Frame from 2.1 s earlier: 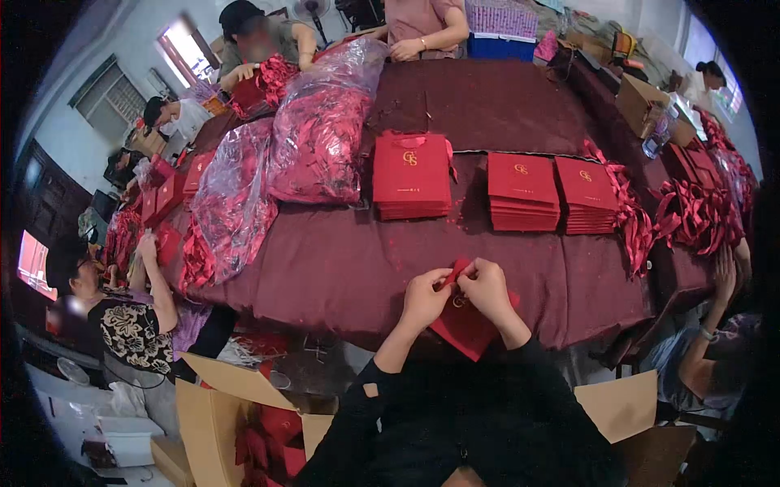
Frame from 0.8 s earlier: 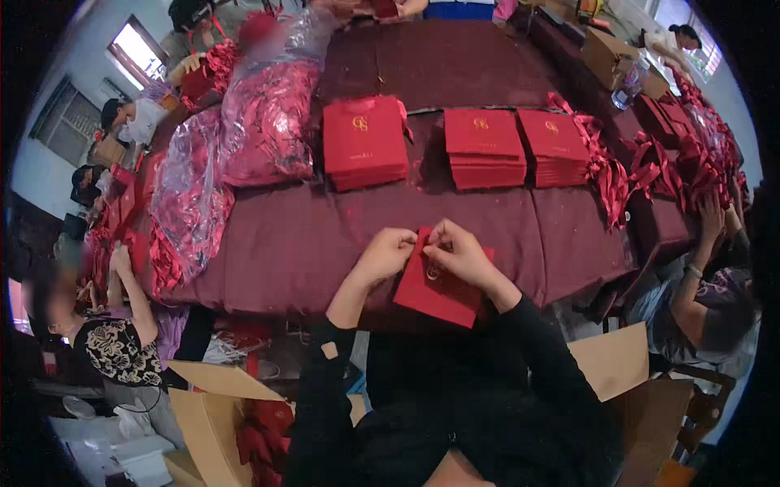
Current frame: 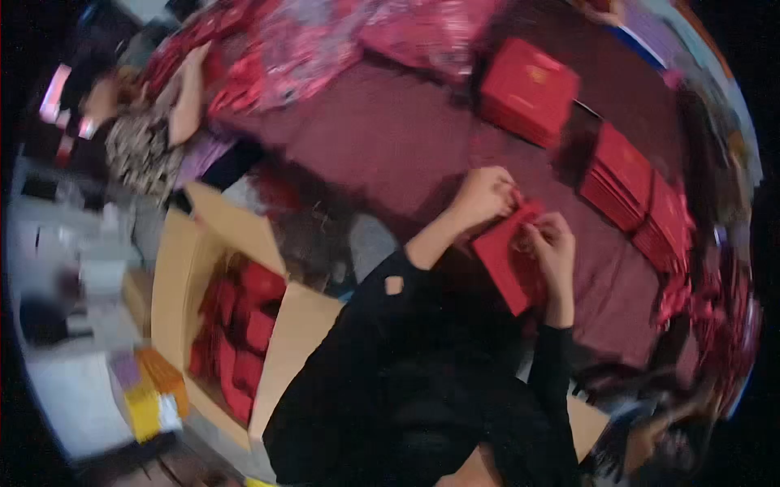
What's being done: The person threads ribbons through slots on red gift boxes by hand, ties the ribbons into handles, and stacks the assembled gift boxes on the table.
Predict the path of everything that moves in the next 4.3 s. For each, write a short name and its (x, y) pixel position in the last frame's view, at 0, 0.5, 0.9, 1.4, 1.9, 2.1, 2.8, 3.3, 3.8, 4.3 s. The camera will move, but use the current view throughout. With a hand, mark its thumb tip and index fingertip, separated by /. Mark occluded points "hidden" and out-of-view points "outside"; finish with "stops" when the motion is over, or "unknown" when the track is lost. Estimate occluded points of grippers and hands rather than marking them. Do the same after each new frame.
red paper gift bag with gold logo: (512, 257) (517, 256) (512, 267) (537, 233) (533, 239) (533, 238) (547, 238) stops
red satin ribbon: (520, 209) (530, 223) (539, 235) (550, 252) (570, 253) (570, 233) (541, 215) (536, 216) (541, 222) (546, 219)
left hand: (511, 199)/(514, 192) (487, 173)/(487, 167) (482, 264)/(478, 235) (506, 231)/(497, 205) (495, 218)/(494, 205) (497, 218)/(498, 206) (498, 219)/(499, 210) (498, 222)/(501, 212) (490, 224)/(501, 217) (482, 200)/(484, 196)
right hand: (528, 226)/(533, 225) (526, 223)/(528, 220) (522, 224)/(525, 219) (567, 292)/(556, 294) (573, 308)/(560, 313) (566, 268)/(561, 262) (516, 230)/(518, 226) (511, 228)/(516, 225) (513, 232)/(520, 230) (515, 243)/(527, 246)

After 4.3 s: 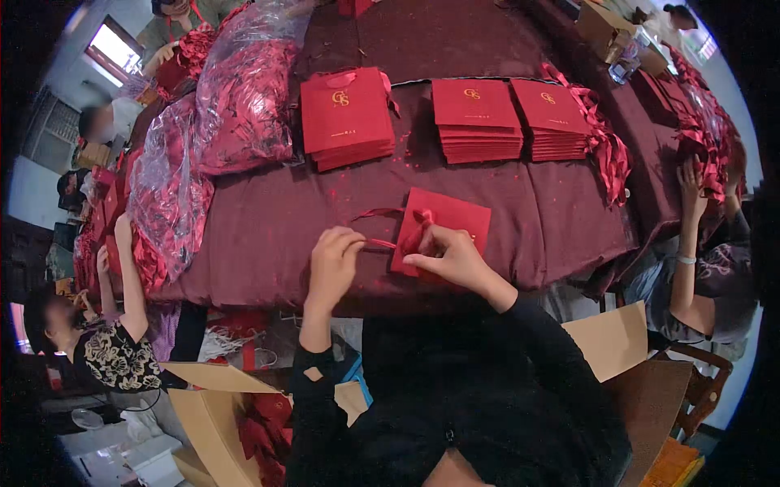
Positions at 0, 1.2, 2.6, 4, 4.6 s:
red paper gift bag with gold logo: (442, 230) (444, 240) (426, 243) (422, 252) (401, 248)
red satin ribbon: (420, 220) (407, 232) (337, 232) stops
red satin ribbon: hidden hidden hidden (678, 90) (467, 274)
left hand: (359, 245)/(359, 240) (367, 203)/(370, 197) (429, 242)/(406, 206) (409, 231)/(393, 211) (437, 290)/(440, 274)
right hand: (410, 259)/(425, 251) (416, 253)/(422, 226) (486, 215)/(491, 201) (684, 97)/(674, 98) (492, 284)/(495, 285)

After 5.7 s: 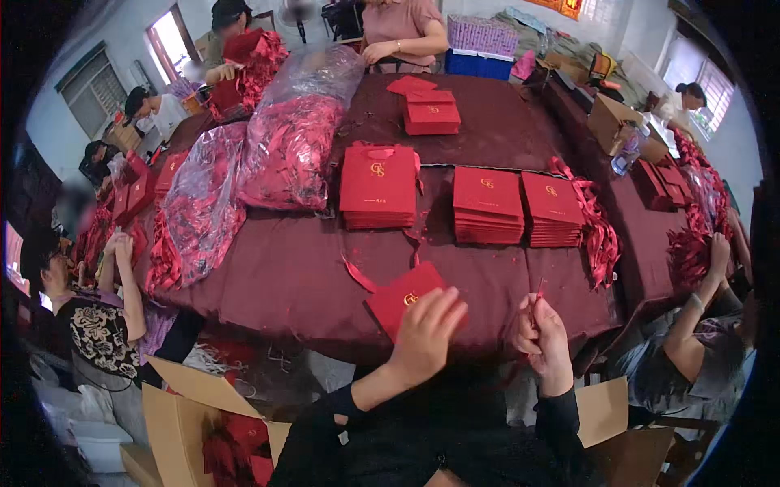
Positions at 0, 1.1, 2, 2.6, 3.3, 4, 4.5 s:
red paper gift bag with gold logo: (409, 302) (414, 313) (412, 313) (414, 322) stops
red satin ribbon: (526, 314) (424, 295) (415, 286) (413, 280) (412, 289) (412, 297) (413, 291)
left hand: (460, 334)/(461, 308) (401, 287)/(402, 279) (400, 287)/(397, 278) (403, 287)/(402, 276) (399, 291)/(405, 288) (370, 260)/(375, 262) (365, 247)/(364, 241)
right hand: (541, 300)/(523, 307) (421, 297)/(428, 295) (415, 289)/(422, 289) (415, 284)/(420, 286) (419, 297)/(420, 293) (415, 307)/(425, 305) (413, 305)/(425, 303)

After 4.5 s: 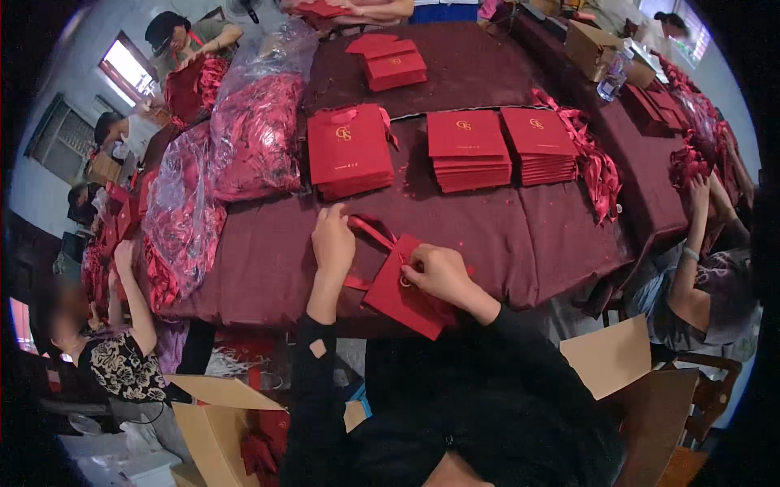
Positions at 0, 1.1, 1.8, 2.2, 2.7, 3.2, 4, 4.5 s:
red paper gift bag with gold logo: (412, 287) (419, 265) (426, 261) (426, 260) (430, 260) (430, 263) (424, 266) (425, 269)
red satin ribbon: (402, 253) (433, 262) (414, 255) (411, 256) (407, 254) (410, 254) (397, 257) (395, 258)
left hand: (344, 216)/(342, 210) (378, 266)/(371, 254) (380, 274)/(381, 262) (381, 275)/(383, 266) (376, 275)/(383, 266) (378, 277)/(379, 272) (348, 257)/(344, 236) (378, 259)/(374, 231)
right hand: (405, 268)/(417, 264) (467, 293)/(456, 301) (398, 272)/(400, 269) (393, 275)/(398, 269) (391, 276)/(399, 271) (386, 283)/(401, 275) (404, 276)/(394, 263) (393, 304)/(411, 253)

